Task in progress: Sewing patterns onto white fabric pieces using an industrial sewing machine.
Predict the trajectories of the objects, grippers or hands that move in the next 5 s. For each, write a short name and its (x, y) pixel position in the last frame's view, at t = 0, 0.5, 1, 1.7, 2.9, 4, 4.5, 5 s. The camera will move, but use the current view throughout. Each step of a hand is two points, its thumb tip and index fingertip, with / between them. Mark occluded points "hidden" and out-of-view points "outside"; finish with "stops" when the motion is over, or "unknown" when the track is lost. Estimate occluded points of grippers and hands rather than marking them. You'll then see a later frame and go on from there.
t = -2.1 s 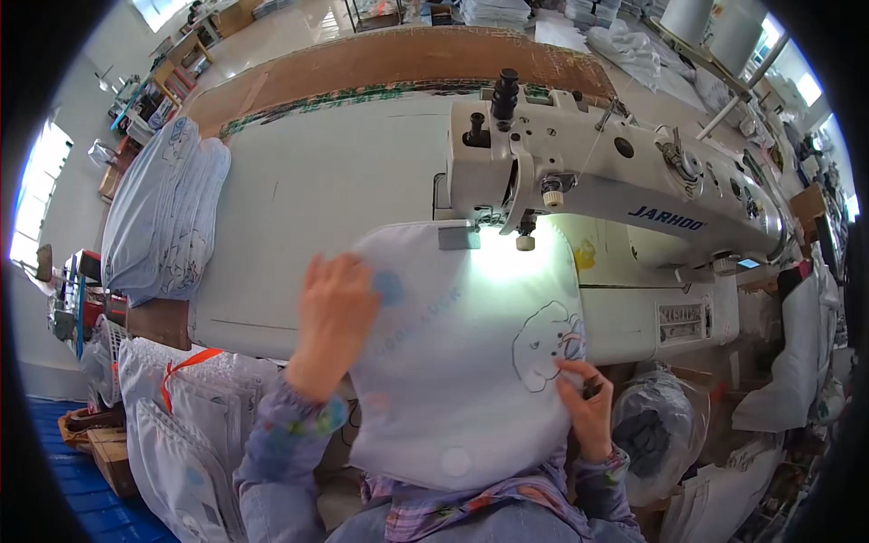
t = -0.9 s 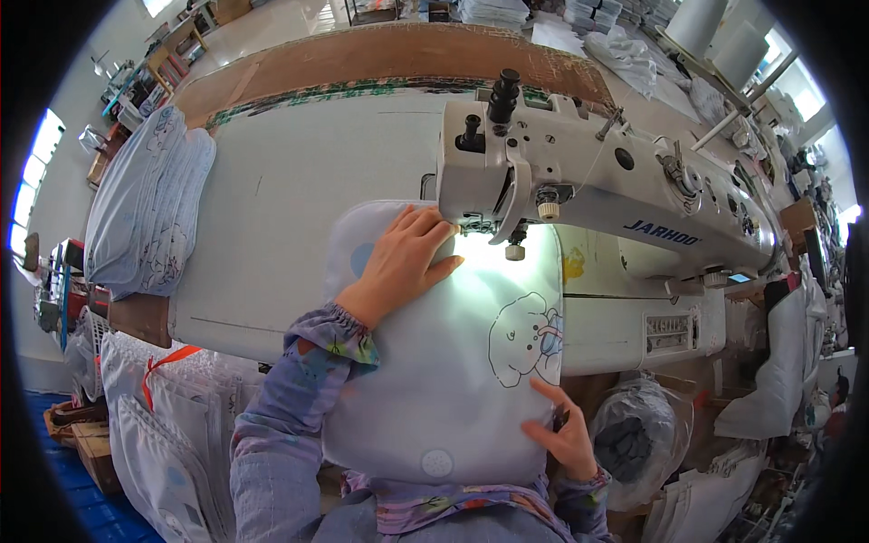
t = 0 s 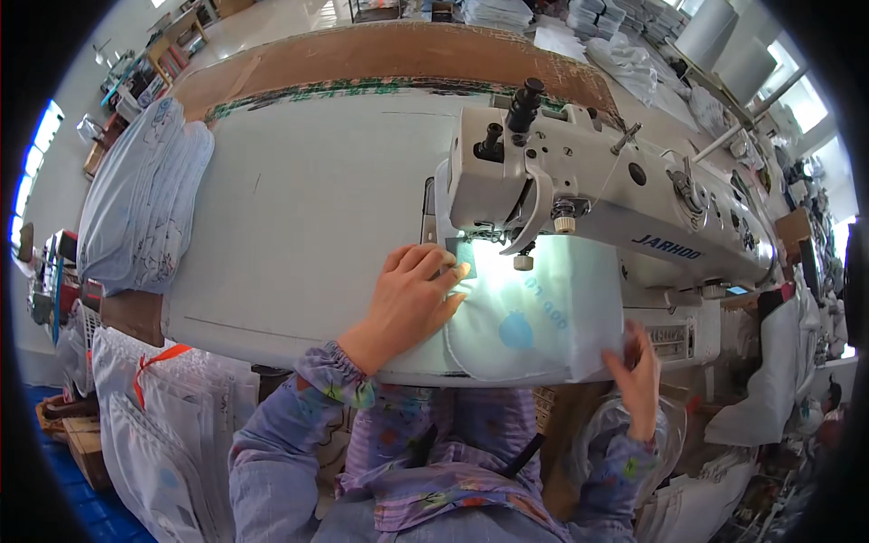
white fabric piece with puppy print: (536, 299) (528, 284) (516, 253) (432, 161) (424, 156) (378, 84) (117, 462) (158, 463)
dark thread snips: (594, 386) (614, 365) (572, 329) (501, 270) (548, 285) (572, 273) (570, 259) (569, 261)
left hand: (457, 296)/(465, 268) (461, 281)/(456, 247) (456, 271)/(446, 241) (464, 264)/(459, 258) (363, 211)/(347, 215) (276, 133)/(286, 105) (162, 531)/(148, 523) (192, 541)/(180, 542)
right hand: (609, 355)/(628, 329) (593, 355)/(603, 348) (580, 295)/(595, 275) (497, 278)/(507, 271) (541, 284)/(543, 265) (559, 270)/(560, 256) (556, 259)/(565, 246) (561, 257)/(565, 242)

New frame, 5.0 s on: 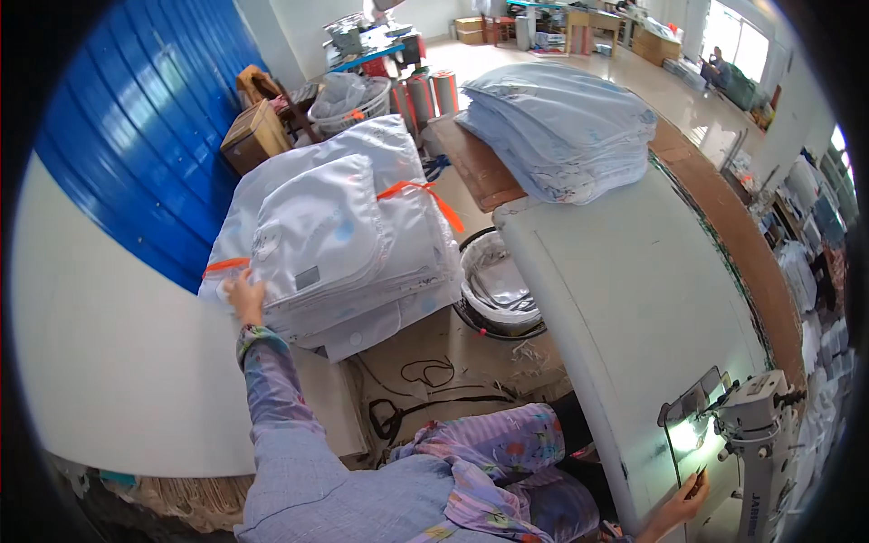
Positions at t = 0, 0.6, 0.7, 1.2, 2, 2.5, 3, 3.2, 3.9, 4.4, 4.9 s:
white fabric piece with puppy print: (319, 228) (510, 301) stops
white fabric piece with puppy print: (559, 106) (558, 110) (560, 107) (616, 340) (616, 327) (621, 326) (616, 345) (619, 343) (623, 348) (624, 349) (640, 346)
small grey patch: hidden hidden hidden hidden hidden hidden outside (661, 525) (659, 424) (662, 425) (678, 423)
dark thread snips: (695, 485) (653, 523) (645, 527) (642, 454) hidden hidden outside outside (606, 498) (618, 475) (642, 465)
left hand: (253, 281)/(243, 267) (566, 127)/(565, 116) (562, 105)/(561, 97) (606, 442)/(622, 439) (652, 389)/(673, 388) (654, 393)/(670, 393) (649, 407)/(670, 407) (651, 407)/(670, 406) (650, 417)/(662, 420) (650, 419)/(664, 420) (668, 419)/(682, 418)
right hand: (697, 478)/(704, 473) (658, 509)/(666, 504) (652, 518)/(657, 513) (639, 445)/(656, 429) (578, 538)/(577, 539) outside outside (654, 531)/(655, 532) (609, 480)/(627, 471) (620, 460)/(642, 449) (643, 456)/(660, 446)

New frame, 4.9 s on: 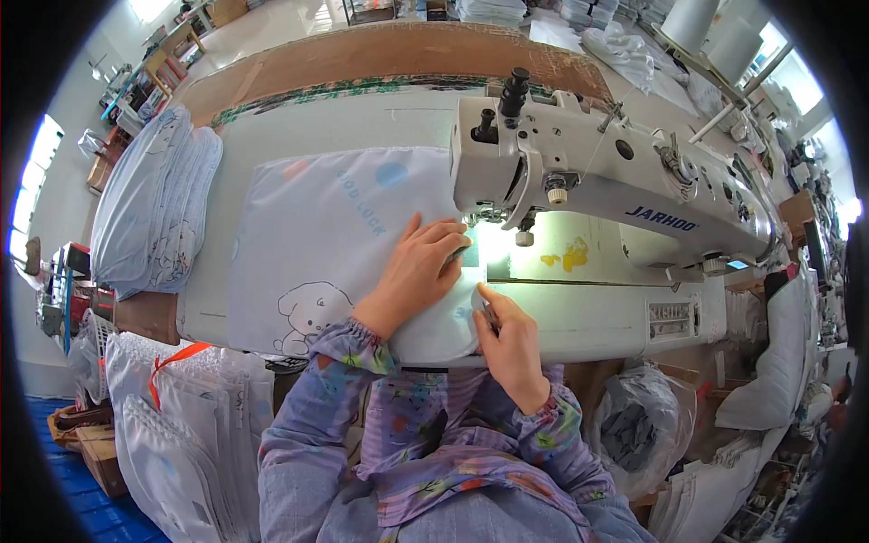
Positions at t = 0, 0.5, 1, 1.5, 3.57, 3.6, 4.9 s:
white fabric piece with puppy print: (356, 251) (353, 243) (353, 237) (362, 228) (523, 285) (522, 283) (528, 269)
small grey patch: (468, 250) (466, 240) (465, 232) hidden (473, 246) (471, 245) (462, 243)
dark thread snips: (489, 315) (486, 308) (487, 302) (478, 368) hidden hidden (491, 284)
left hand: (454, 260)/(464, 242) (450, 250)/(459, 242) (450, 241)/(459, 236) (392, 129)/(381, 124) (469, 279)/(469, 252) (468, 281)/(468, 253) (412, 237)/(405, 232)
right hand: (479, 310)/(481, 283) (471, 312)/(475, 280) (473, 303)/(476, 273) (456, 367)/(454, 333) (557, 206)/(565, 202) (552, 210)/(559, 204) (496, 290)/(498, 275)

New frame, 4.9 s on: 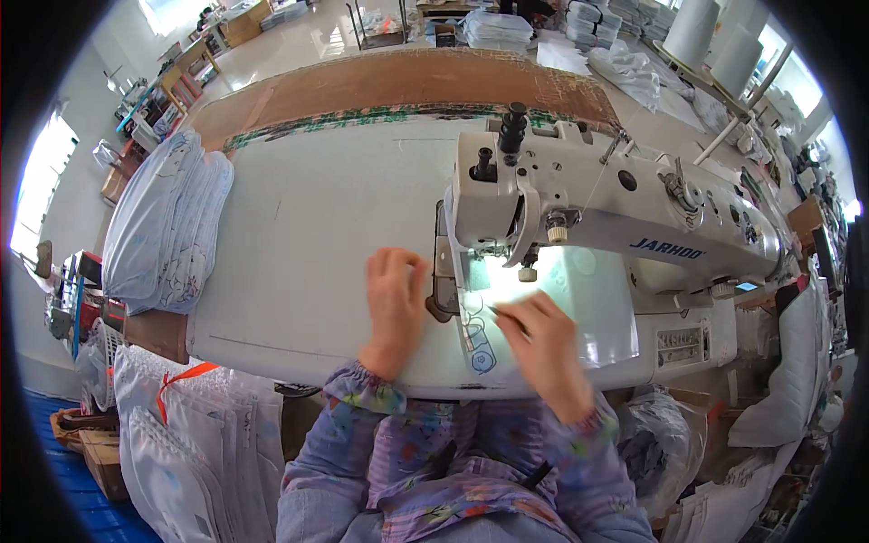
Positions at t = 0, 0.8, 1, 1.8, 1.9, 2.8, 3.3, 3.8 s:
white fabric piece with puppy print: (543, 301) (541, 313) (540, 301) (448, 186) (435, 185) (438, 181) (435, 158) (91, 454)
small grey patch: (477, 274) (480, 272) (477, 268) (468, 253) (455, 257) (459, 249) (437, 244) (169, 486)
dark thread snips: (505, 316) hidden hidden hidden hidden (576, 269) (569, 250) (584, 241)
left hand: (427, 267)/(419, 262) (481, 310)/(476, 282) (482, 296)/(476, 271) (416, 231)/(407, 229) (399, 258)/(390, 258) (394, 251)/(383, 249) (383, 205)/(391, 170) (150, 523)/(130, 511)
right hand: (510, 322)/(512, 307) (604, 355)/(621, 314) (606, 338)/(620, 298) (610, 243)/(619, 239) (583, 253)/(592, 248) (567, 260)/(578, 250) (563, 252)/(567, 239) (579, 239)/(583, 229)

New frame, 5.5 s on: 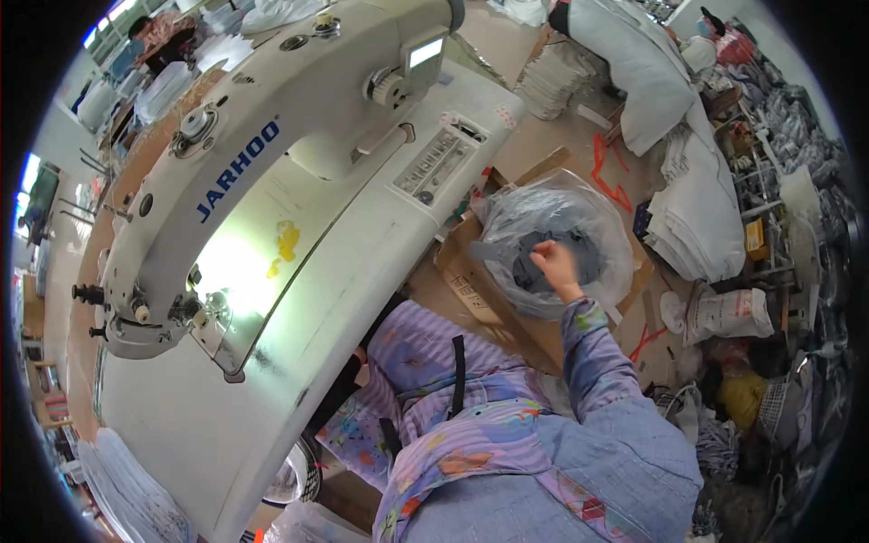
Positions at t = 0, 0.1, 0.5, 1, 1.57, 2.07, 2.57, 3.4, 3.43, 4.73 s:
white fabric piece with puppy print: (122, 495) (129, 490) (203, 439) (217, 435) (219, 436) (217, 438) (219, 435) (216, 431) (216, 431) (205, 414)
small grey patch: (492, 251) (484, 252) (504, 224) (439, 258) (315, 346) (265, 343) (262, 340) (262, 342) (263, 342) (257, 317)
dark thread snips: hidden hidden hidden (445, 267) (319, 355) (271, 349) (332, 391) (339, 394) (339, 395) (304, 359)
right hand: (537, 252)/(541, 248) (505, 251)/(512, 242) (509, 233)/(511, 230) (420, 284)/(415, 275) (309, 369)/(309, 365) (260, 353)/(243, 340) (320, 404)/(300, 386) (327, 404)/(303, 383) (326, 405)/(302, 384) (288, 359)/(272, 344)

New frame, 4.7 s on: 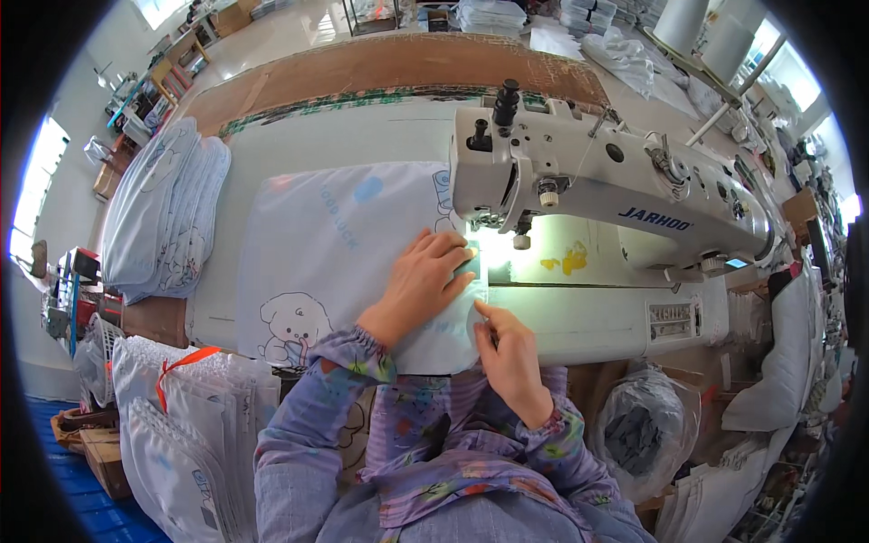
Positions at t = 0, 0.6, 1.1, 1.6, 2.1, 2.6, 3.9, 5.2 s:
white fabric piece with puppy print: (360, 265) (358, 252) (355, 250) (362, 233) (425, 316) (455, 336) (523, 292) (534, 285)
small grey patch: (471, 261) (462, 246) (461, 245) (457, 238) (454, 231) (458, 232) (469, 238) (464, 243)
dark thread snips: (492, 333) (484, 322) (485, 317) (482, 344) (527, 384) (568, 419) hidden (495, 283)
left hand: (468, 271)/(469, 250) (463, 257)/(462, 243) (455, 256)/(463, 245) (417, 148)/(410, 140) (355, 243)/(344, 243) (466, 277)/(463, 248) (463, 273)/(467, 258) (428, 253)/(423, 250)
right hand: (481, 319)/(481, 297) (468, 321)/(470, 294) (470, 313)/(473, 286) (465, 336)/(469, 303) (472, 415)/(463, 399) (536, 419)/(537, 395) (580, 212)/(584, 208) (491, 290)/(496, 271)

